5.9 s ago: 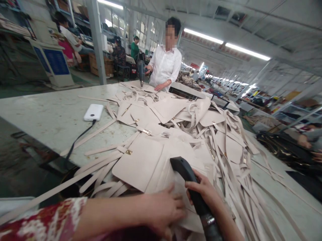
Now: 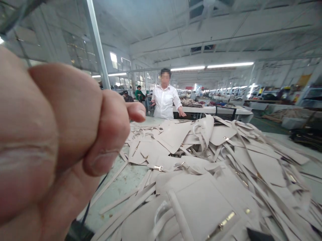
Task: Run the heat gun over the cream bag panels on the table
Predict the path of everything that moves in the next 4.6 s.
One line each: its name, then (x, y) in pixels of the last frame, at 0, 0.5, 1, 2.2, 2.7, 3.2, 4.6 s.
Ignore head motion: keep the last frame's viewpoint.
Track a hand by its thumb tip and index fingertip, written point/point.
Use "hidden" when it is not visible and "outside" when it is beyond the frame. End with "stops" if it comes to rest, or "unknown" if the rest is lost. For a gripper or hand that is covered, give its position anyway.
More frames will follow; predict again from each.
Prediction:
black heat gun with ribbed hose: hidden hidden hidden (212, 175) hidden hidden (223, 238)
cream bag panel with zipper and straps: (206, 208) (206, 208) (206, 208) (194, 199) (195, 200) (197, 200) (174, 175)

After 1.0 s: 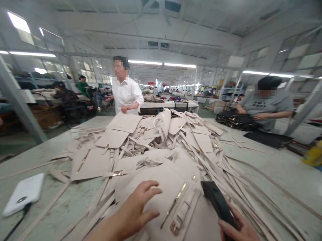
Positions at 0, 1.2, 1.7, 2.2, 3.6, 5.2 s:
black heat gun with ribbed hose: hidden (169, 165) hidden hidden (178, 215) (192, 202)
cream bag panel with zipper and straps: (169, 201) (155, 194) (156, 194) (157, 193) (132, 179) (156, 182)
left hand: (155, 210)/(160, 193) (164, 225)/(170, 210) unknown

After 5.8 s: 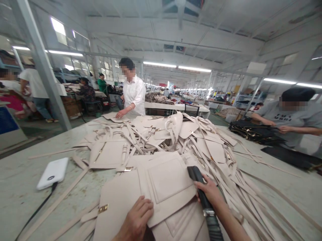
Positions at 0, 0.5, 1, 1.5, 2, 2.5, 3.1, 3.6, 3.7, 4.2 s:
black heat gun with ribbed hose: (201, 189) (210, 196) (220, 205) (233, 225) (229, 224) outside (201, 218) (186, 220) (180, 220) (159, 205)
cream bag panel with zipper and straps: (165, 183) (149, 154) (138, 133) (135, 133) stops
cream bag panel with zipper and straps: (177, 224) (177, 224) (177, 224) (177, 224) (177, 224) (174, 185) (172, 188) (171, 191) (171, 191) (171, 196)

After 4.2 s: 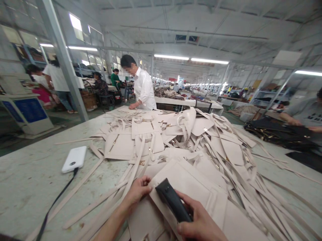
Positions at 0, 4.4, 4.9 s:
black heat gun with ribbed hose: (174, 202) (260, 216) outside
cream bag panel with zipper and straps: (186, 194) (195, 193) (231, 194)
left hand: (154, 190)/(153, 185) (182, 149)/(178, 152) (211, 174)/(212, 179)
right hand: (181, 232)/(172, 192) (255, 211)/(257, 198) outside

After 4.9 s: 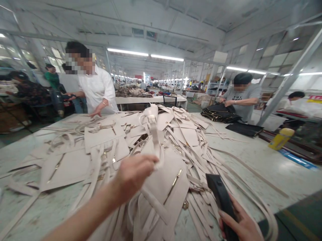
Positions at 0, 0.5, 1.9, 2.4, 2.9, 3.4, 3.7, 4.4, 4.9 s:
black heat gun with ribbed hose: (222, 201) (209, 211) (194, 196) (193, 197) (195, 195) (190, 199) (180, 189) (193, 196) (200, 188)
cream bag panel with zipper and straps: (164, 184) (161, 194) (165, 193) (164, 197) (163, 199) (165, 204) (162, 206) (163, 205) (162, 208)
left hand: (151, 172)/(154, 176) (157, 227)/(162, 231) (176, 177)/(179, 178) (174, 182)/(174, 181) (167, 182)/(172, 171) (163, 188)/(167, 169) (164, 189)/(166, 169) (163, 188)/(168, 171) (156, 204)/(164, 184)
right hand: (220, 208)/(226, 192) (209, 229)/(214, 204) (195, 213)/(196, 191) (196, 218)/(194, 192) (202, 212)/(192, 188) (196, 218)/(185, 192) (186, 207)/(181, 183) (196, 211)/(196, 188) (196, 191)/(199, 179)

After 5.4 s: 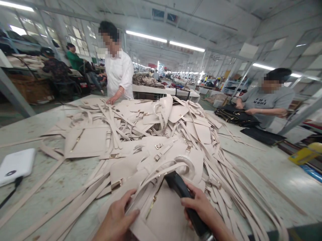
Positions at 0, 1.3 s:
left hand: (136, 209)/(137, 191) (136, 201)/(138, 193)
right hand: (183, 203)/(179, 181) (189, 216)/(183, 192)

